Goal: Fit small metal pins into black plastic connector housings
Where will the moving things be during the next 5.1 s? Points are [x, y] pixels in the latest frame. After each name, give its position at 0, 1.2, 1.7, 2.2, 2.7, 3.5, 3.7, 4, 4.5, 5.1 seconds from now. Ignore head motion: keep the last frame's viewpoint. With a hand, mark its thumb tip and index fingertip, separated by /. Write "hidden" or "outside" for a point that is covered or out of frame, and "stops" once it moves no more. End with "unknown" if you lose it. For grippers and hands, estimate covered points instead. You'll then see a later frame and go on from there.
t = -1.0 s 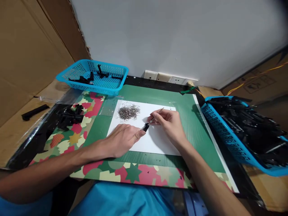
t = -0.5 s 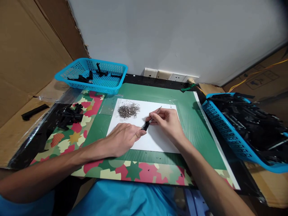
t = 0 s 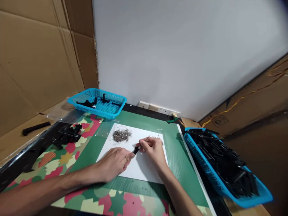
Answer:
black plastic connector housing: [135, 151] [136, 172] [122, 136] [121, 138] [119, 144] [118, 142] [118, 141] [118, 141] [117, 139] [125, 140]
thin metal pick tool: [145, 140] hidden [132, 135] [134, 133] [133, 134] [133, 137] [132, 138] [135, 136] [136, 136] [147, 134]
left hand: [135, 154]/[123, 168] [128, 176]/[130, 175] [128, 136]/[128, 140] [130, 138]/[130, 139] [131, 138]/[129, 141] [130, 136]/[127, 139] [130, 136]/[127, 139] [129, 135]/[128, 138] [129, 133]/[127, 135] [132, 146]/[127, 152]
right hand: [138, 139]/[139, 143] [131, 140]/[129, 142] [134, 135]/[135, 137] [132, 136]/[132, 133] [132, 136]/[132, 134] [130, 137]/[131, 138] [130, 139]/[129, 139] [133, 137]/[131, 138] [131, 135]/[131, 138] [140, 136]/[140, 137]

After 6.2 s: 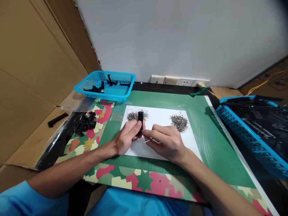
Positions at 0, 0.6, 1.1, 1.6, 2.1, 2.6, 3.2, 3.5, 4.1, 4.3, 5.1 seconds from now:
black plastic connector housing: [140, 122] [143, 124] [140, 125] [141, 122] [142, 123] [141, 121] [141, 122] [140, 123] [142, 123] [143, 127] [152, 125]
thin metal pick tool: [148, 141] [145, 141] [146, 142] [146, 143] [147, 149] [149, 146] [149, 145] [150, 144] [153, 144] [151, 144] [161, 133]
left hand: [141, 122]/[143, 133] [143, 121]/[139, 134] [141, 119]/[134, 135] [143, 118]/[139, 133] [143, 119]/[143, 134] [142, 118]/[143, 132] [143, 118]/[141, 132] [142, 118]/[141, 132] [143, 117]/[138, 134] [142, 117]/[136, 137] [149, 128]/[149, 124]
right hand: [148, 134]/[142, 136] [144, 137]/[143, 142] [148, 132]/[140, 129] [145, 134]/[140, 135] [148, 134]/[142, 135] [150, 132]/[144, 134] [150, 131]/[143, 131] [149, 131]/[143, 132] [150, 130]/[142, 129] [151, 130]/[141, 129] [160, 125]/[153, 127]

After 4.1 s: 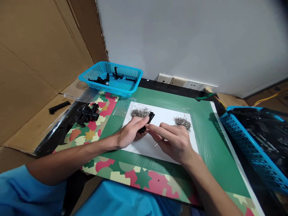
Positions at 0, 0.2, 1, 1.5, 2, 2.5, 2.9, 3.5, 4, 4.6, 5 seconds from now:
black plastic connector housing: [147, 121] [148, 126] [156, 124] [154, 125] [154, 127] [153, 127] [153, 127] [155, 124] [161, 122] outside outside
thin metal pick tool: [157, 144] [155, 143] [164, 134] [157, 120] [163, 115] [160, 116] [159, 118] hidden hidden hidden hidden
left hand: [149, 115]/[141, 132] [149, 115]/[139, 134] [153, 127]/[154, 123] [150, 128]/[152, 125] [150, 128]/[152, 127] [150, 128]/[152, 128] [150, 129]/[152, 129] [152, 127]/[154, 124] [150, 126]/[152, 119] [150, 124]/[152, 119] [150, 125]/[153, 121]
right hand: [155, 130]/[147, 127] [156, 129]/[146, 127] [164, 125]/[157, 126] [164, 122]/[157, 120] [160, 116]/[165, 118] [159, 117]/[158, 119] [157, 119]/[158, 121] [166, 117]/[160, 116] [166, 124]/[166, 116] outside outside

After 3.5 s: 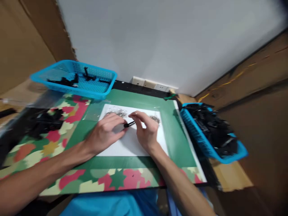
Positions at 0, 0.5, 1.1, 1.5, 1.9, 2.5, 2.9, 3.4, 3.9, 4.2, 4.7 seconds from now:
black plastic connector housing: [130, 124] [134, 122] [225, 118] [220, 112] [209, 105] hidden hidden hidden hidden hidden hidden
black plastic connector housing: [88, 74] [88, 74] [88, 74] [88, 74] [88, 74] [88, 74] [88, 74] [88, 74] [88, 74] [86, 68] [80, 54]
left hand: [126, 128]/[128, 125] [124, 127]/[126, 121] [125, 125]/[127, 120] [125, 126]/[128, 122] [126, 127]/[131, 124] [126, 127]/[131, 125] [117, 113]/[121, 114] [101, 98]/[107, 99] [82, 77]/[84, 75] [92, 64]/[89, 58] [82, 46]/[77, 50]
right hand: [137, 117]/[133, 117] [139, 123]/[138, 116] [228, 115]/[225, 116] [224, 106]/[226, 108] [209, 101]/[213, 99] [210, 102]/[214, 100] [204, 87]/[203, 89] [123, 132]/[121, 130] [126, 131]/[123, 131] [126, 131]/[125, 131] [140, 114]/[141, 116]

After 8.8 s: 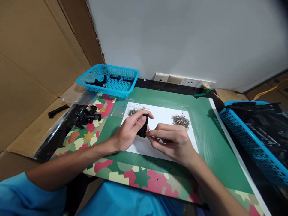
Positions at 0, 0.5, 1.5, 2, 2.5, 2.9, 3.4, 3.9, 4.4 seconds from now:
black plastic connector housing: [144, 125] [144, 126] [147, 126] [158, 126] [155, 126] [158, 126] [153, 127] [152, 128] [157, 119]
left hand: [147, 117]/[153, 119] [147, 118]/[152, 120] [150, 117]/[155, 113] [154, 126]/[151, 117] [150, 129]/[151, 124] [149, 129]/[151, 125] [149, 130]/[151, 127] [148, 129]/[152, 127] [150, 123]/[148, 118]
right hand: [152, 137]/[146, 140] [153, 135]/[144, 136] [155, 130]/[148, 130] [161, 125]/[156, 127] [159, 126]/[155, 127] [169, 119]/[160, 118] [155, 118]/[157, 121] [156, 121]/[154, 126] [192, 105]/[186, 107]

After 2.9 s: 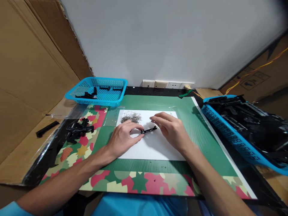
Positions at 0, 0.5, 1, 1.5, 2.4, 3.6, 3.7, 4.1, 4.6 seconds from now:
black plastic connector housing: [149, 130] [145, 131] [145, 132] [147, 122] [143, 123] stops
left hand: [142, 133]/[143, 129] [142, 134]/[143, 131] [141, 134]/[144, 131] [141, 127]/[139, 123] [141, 123]/[138, 119] [141, 125]/[138, 120] [141, 125]/[139, 121] [142, 127]/[139, 123] [145, 128]/[146, 127]
right hand: [157, 121]/[149, 121] [144, 122]/[147, 125] [145, 125]/[145, 130] [175, 106]/[171, 108] [163, 129]/[162, 134] [161, 125]/[160, 127] [160, 128]/[159, 129] [160, 128]/[157, 131] [152, 124]/[152, 128]

